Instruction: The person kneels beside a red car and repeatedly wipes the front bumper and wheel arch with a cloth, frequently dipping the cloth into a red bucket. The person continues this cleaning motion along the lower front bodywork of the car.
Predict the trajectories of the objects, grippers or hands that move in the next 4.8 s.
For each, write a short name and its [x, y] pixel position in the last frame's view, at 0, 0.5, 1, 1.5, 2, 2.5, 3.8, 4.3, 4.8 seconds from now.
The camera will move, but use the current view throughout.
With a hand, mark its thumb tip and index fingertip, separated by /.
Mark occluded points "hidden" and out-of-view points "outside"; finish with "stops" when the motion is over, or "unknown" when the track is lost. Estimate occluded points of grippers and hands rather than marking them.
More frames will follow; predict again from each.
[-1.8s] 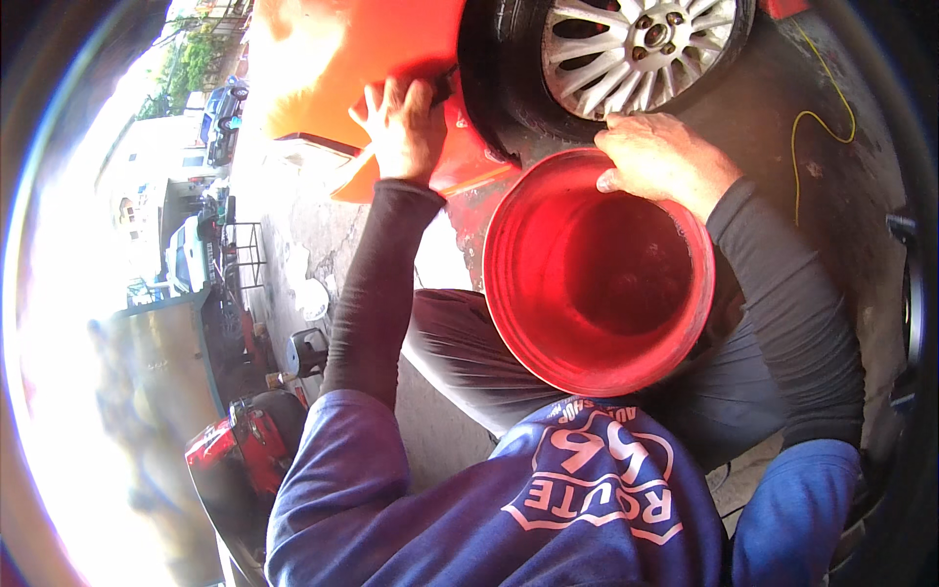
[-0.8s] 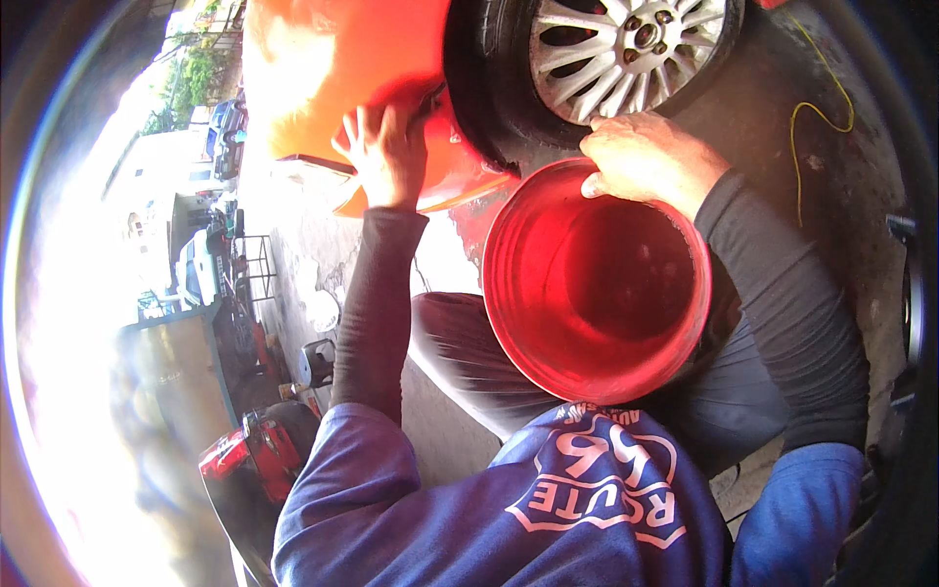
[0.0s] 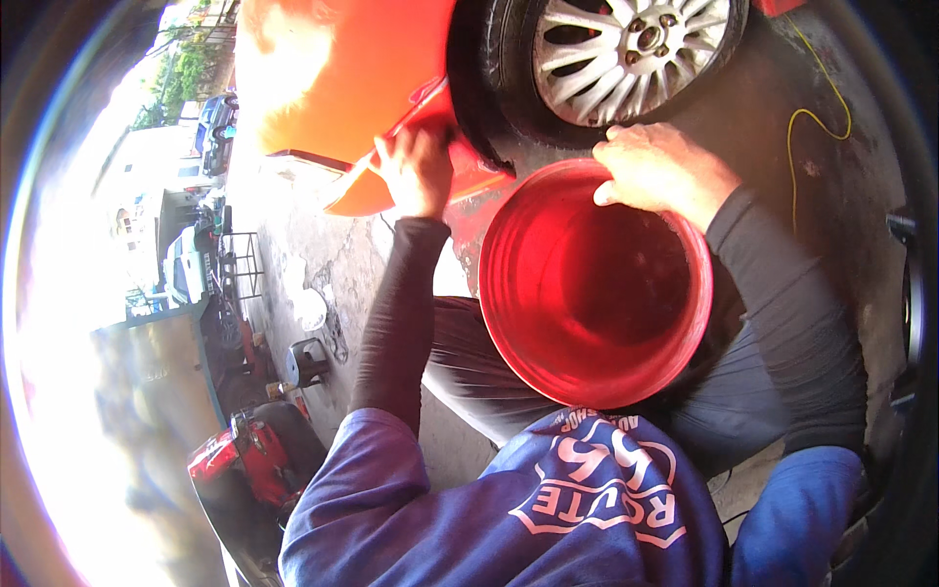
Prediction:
yellow sanding block wrapped in black sandpaper: [439, 134] [424, 114] [441, 138] [432, 104] [443, 141] [454, 155] [518, 164] [526, 147] [511, 138]
left hand: [439, 139]/[438, 137] [420, 130]/[419, 126] [436, 132]/[438, 132] [425, 126]/[428, 125] [435, 131]/[436, 128] [471, 159]/[460, 156] [497, 164]/[502, 159] [468, 133]/[453, 156] [523, 201]/[521, 206]
right hand: [606, 195]/[620, 166] [608, 195]/[626, 169] [601, 187]/[618, 162] [606, 188]/[623, 164] [606, 181]/[622, 155] [612, 178]/[629, 152] [524, 170]/[539, 164] [518, 145]/[524, 138] [498, 135]/[507, 131]

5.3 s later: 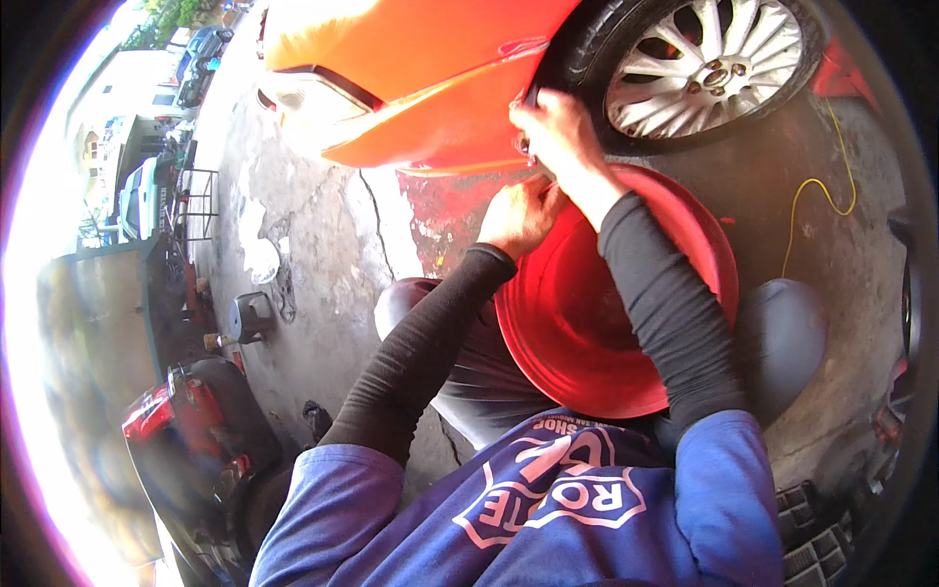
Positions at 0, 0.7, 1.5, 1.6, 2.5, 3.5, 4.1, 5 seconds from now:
yellow sanding block wrapped in black sandpaper: [527, 120] [545, 140] [531, 111] [531, 106] [526, 133] [584, 175] [603, 180] [612, 180]
left hand: [559, 192]/[545, 195] [567, 188]/[547, 198] [568, 186]/[550, 197] [569, 188]/[552, 197] [568, 188]/[552, 187] [563, 179]/[572, 169] [589, 220]/[589, 184] [547, 176]/[541, 171]
right hand: [506, 105]/[521, 117] [556, 136]/[551, 135] [517, 103]/[543, 106] [515, 107]/[533, 108] [514, 114]/[537, 120] [571, 197]/[579, 169] [620, 173]/[595, 161] [648, 187]/[638, 163]

